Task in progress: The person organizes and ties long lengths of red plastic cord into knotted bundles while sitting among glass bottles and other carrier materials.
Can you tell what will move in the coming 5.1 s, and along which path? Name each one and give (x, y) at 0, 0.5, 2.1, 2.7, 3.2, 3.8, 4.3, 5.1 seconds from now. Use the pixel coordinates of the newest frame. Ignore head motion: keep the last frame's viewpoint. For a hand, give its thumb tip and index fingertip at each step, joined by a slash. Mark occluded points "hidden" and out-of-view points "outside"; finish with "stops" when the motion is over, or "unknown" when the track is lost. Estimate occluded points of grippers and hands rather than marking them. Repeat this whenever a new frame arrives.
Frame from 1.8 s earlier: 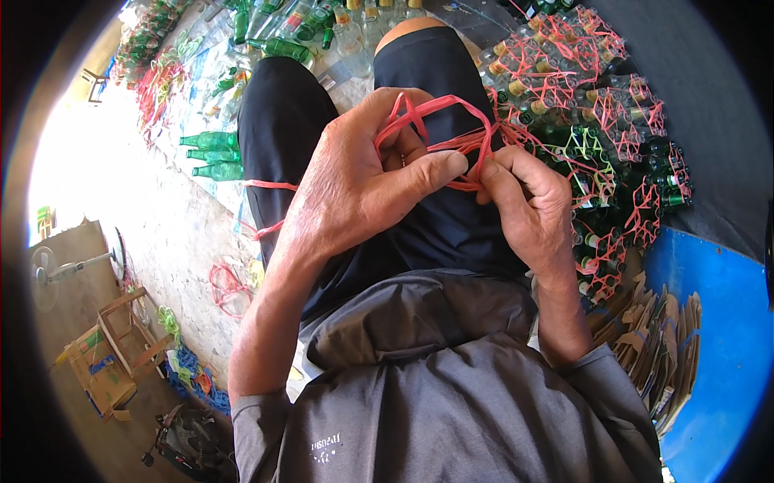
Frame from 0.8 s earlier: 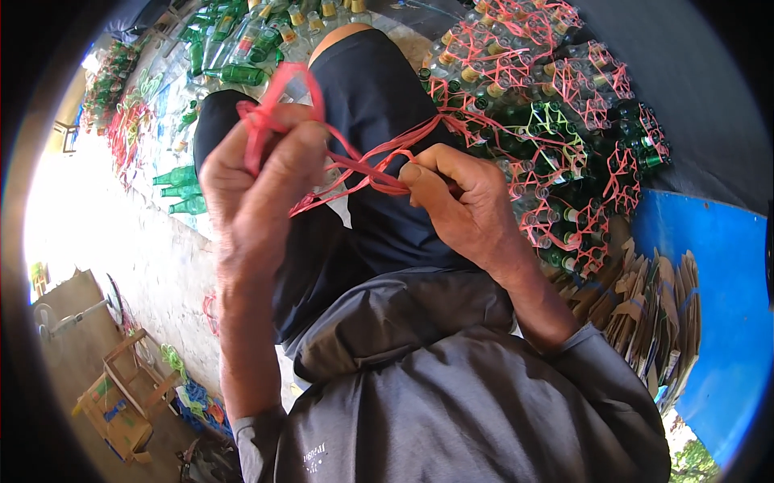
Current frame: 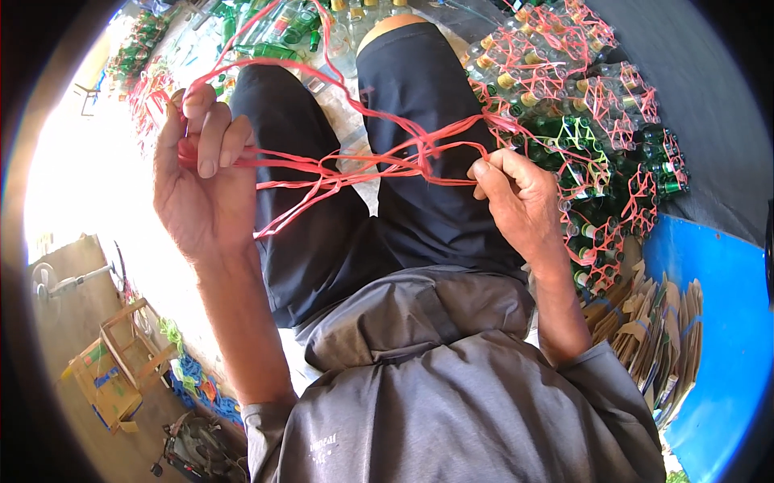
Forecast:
long red plastic cord: (351, 175) (327, 174) (377, 156) (440, 132) (436, 142) (433, 145) (405, 161) (417, 161)
left hand: (168, 113)/(187, 107) (140, 118)/(160, 82) (335, 79)/(366, 14) (302, 144)/(311, 121) (362, 169)/(352, 165) (359, 169)/(353, 170) (368, 174)/(357, 175) (362, 187)/(360, 190)
right hand: (481, 166)/(479, 180) (488, 177)/(498, 193) (507, 1)/(448, 8) (645, 58)/(579, 34) (709, 98)/(667, 65) (696, 139)/(644, 108) (579, 175)/(565, 160) (612, 158)/(593, 137)

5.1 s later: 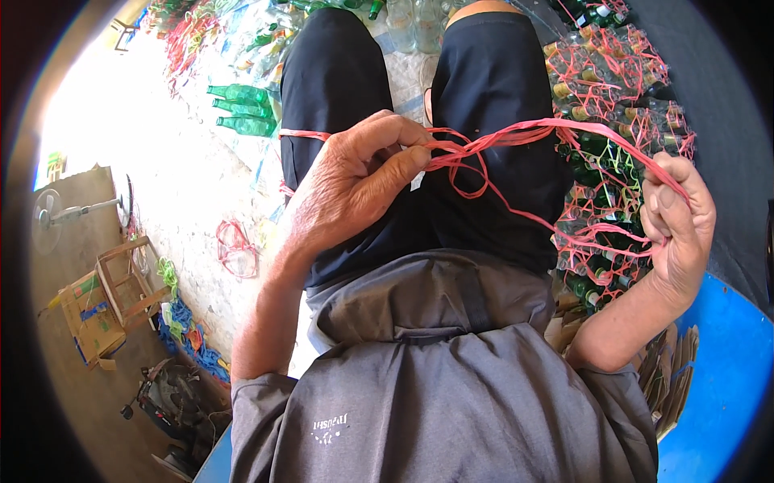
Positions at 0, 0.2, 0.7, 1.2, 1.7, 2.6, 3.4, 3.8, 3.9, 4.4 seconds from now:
long red plastic cord: (490, 142) (483, 160) (481, 188) (473, 191) (486, 148) (455, 148) (445, 159) (434, 154) (431, 150) (436, 146)
left hand: (428, 155)/(422, 157) (428, 160)/(427, 157) (442, 186)/(443, 182) (444, 199)/(444, 196) (436, 160)/(441, 166) (416, 149)/(440, 134) (387, 161)/(411, 129) (334, 157)/(351, 138) (331, 155)/(345, 135) (270, 143)/(286, 117)
right hand: (664, 188)/(649, 164) (702, 225)/(687, 196) (732, 237)/(718, 205) (726, 218)/(711, 204) (633, 269)/(632, 209) (489, 193)/(475, 189) (504, 149)/(492, 167) (511, 151)/(502, 170) (512, 153)/(502, 170) (519, 151)/(509, 168)

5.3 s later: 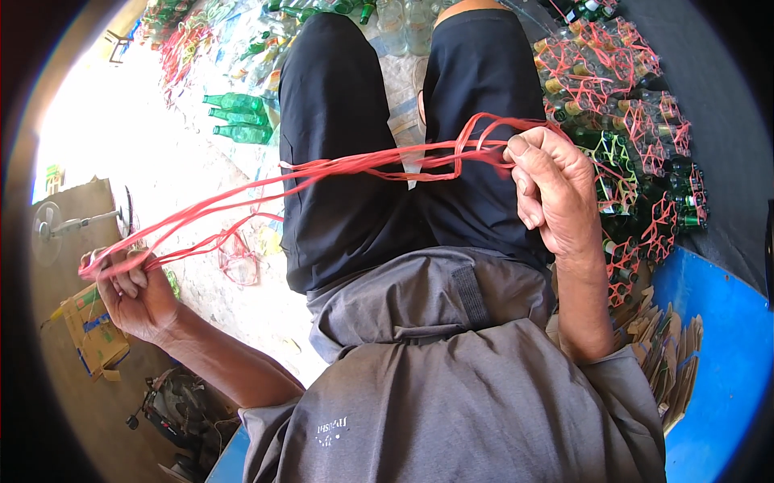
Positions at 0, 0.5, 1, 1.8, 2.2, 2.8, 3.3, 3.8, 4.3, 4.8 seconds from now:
long red plastic cord: (351, 163) (346, 149) (384, 155) (445, 109) (531, 84) (531, 93) (373, 126) (254, 159) (312, 152) (206, 155)
left hand: (95, 269)/(92, 270) (98, 299)/(103, 312) (93, 309)/(90, 312) (92, 253)/(88, 252) (94, 246)/(93, 243) (96, 244)/(97, 249) (88, 253)/(87, 249) (91, 284)/(88, 273) (81, 264)/(74, 243) (64, 214)/(60, 179)
right hand: (519, 141)/(511, 161) (542, 134)/(537, 149) (552, 146)/(554, 106) (593, 112)/(580, 117) (720, 114)/(706, 104) (733, 170)/(726, 161) (725, 161)/(717, 148) (715, 125)/(707, 114) (695, 150)/(693, 150) (461, 145)/(454, 107)

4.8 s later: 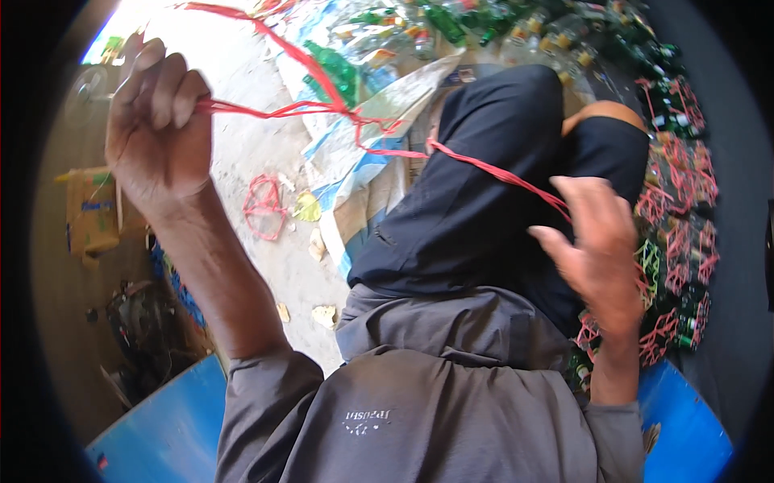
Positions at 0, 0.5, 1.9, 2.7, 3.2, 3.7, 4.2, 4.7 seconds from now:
long red plastic cord: (345, 112) (476, 98) (604, 204) (447, 151) (393, 62) (426, 121) (415, 130) (479, 114)
left hand: (135, 79)/(150, 33) (159, 96)/(160, 86) (201, 68)/(206, 59) (218, 55)/(228, 36) outside (266, 5)/outside outside (299, 32)/(314, 19)
right hand: (561, 224)/(573, 193) (730, 198)/(717, 194) (721, 321)/(716, 317) (679, 303)/(677, 303) (564, 223)/(590, 172) (568, 260)/(565, 267) (501, 260)/(505, 269) (656, 231)/(640, 249)

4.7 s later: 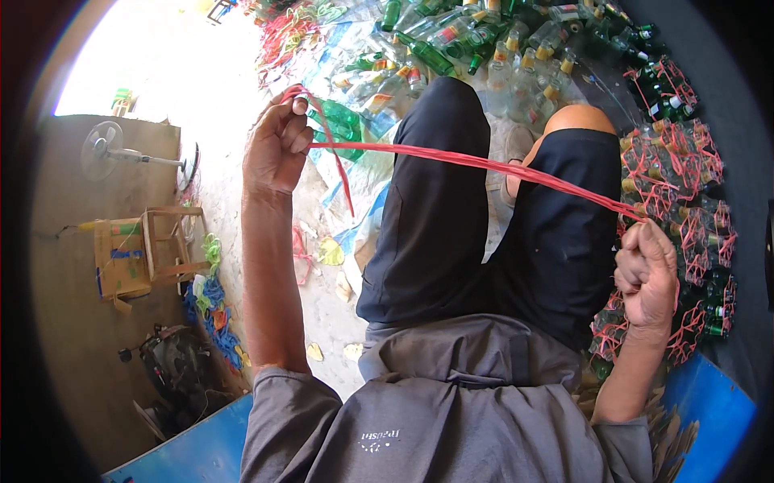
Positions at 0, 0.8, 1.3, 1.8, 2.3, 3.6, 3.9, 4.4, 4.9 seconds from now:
long red plastic cord: (447, 157) (467, 200) (530, 150) (513, 137) (562, 183) (586, 194) (530, 100) (606, 139) (518, 109)
left hand: (287, 104)/(298, 89) (267, 107)/(295, 114) (549, 163)/(552, 186) (317, 109)/(314, 132) (514, 109)/(531, 119) (562, 165)/(559, 187) (331, 54)/(333, 64) (595, 159)/(591, 184) (332, 56)/(336, 68)
right hand: (647, 227)/(635, 249) (655, 215)/(645, 234) (541, 197)/(540, 204) (656, 206)/(647, 233) (611, 185)/(611, 197) (623, 191)/(627, 204) (682, 216)/(677, 235) (616, 176)/(626, 192) (691, 224)/(681, 242)

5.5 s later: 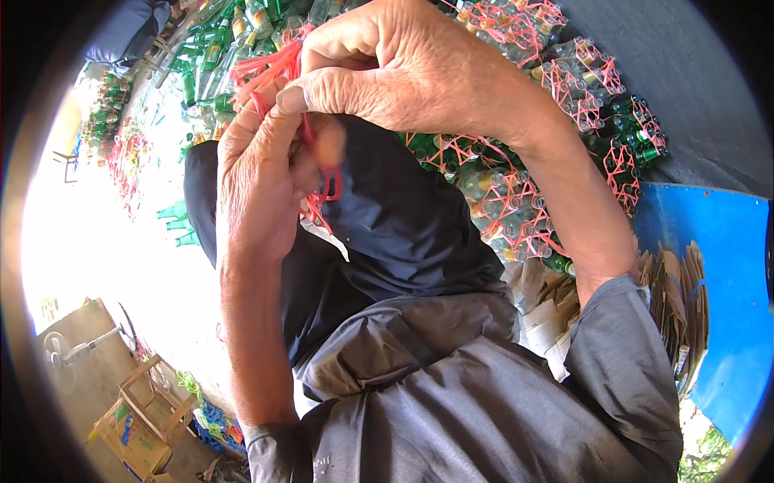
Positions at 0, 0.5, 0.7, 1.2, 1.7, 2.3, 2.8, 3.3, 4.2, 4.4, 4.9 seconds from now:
long red plastic cord: (278, 72) (182, 169) (183, 156) (276, 88) (164, 154) (200, 133) (269, 86) (175, 148) (162, 144) (171, 135) (172, 73)
left hand: (276, 89)/(301, 94) (109, 211)/(113, 218) (114, 203)/(121, 206) (289, 117)/(308, 124) (105, 204)/(107, 208) (142, 120)/(169, 116) (255, 88)/(273, 93) (119, 157)/(129, 147) (123, 154)/(132, 156) (129, 143)/(139, 147) (153, 71)/(168, 81)
right hand: (290, 92)/(342, 92) (434, 39)/(452, 59) (418, 48)/(433, 65) (313, 112)/(362, 109) (506, 66)/(514, 89) (436, 50)/(463, 81) (337, 80)/(366, 93) (488, 63)/(495, 84) (487, 87)/(497, 108) (471, 102)/(478, 116) (384, 27)/(388, 34)

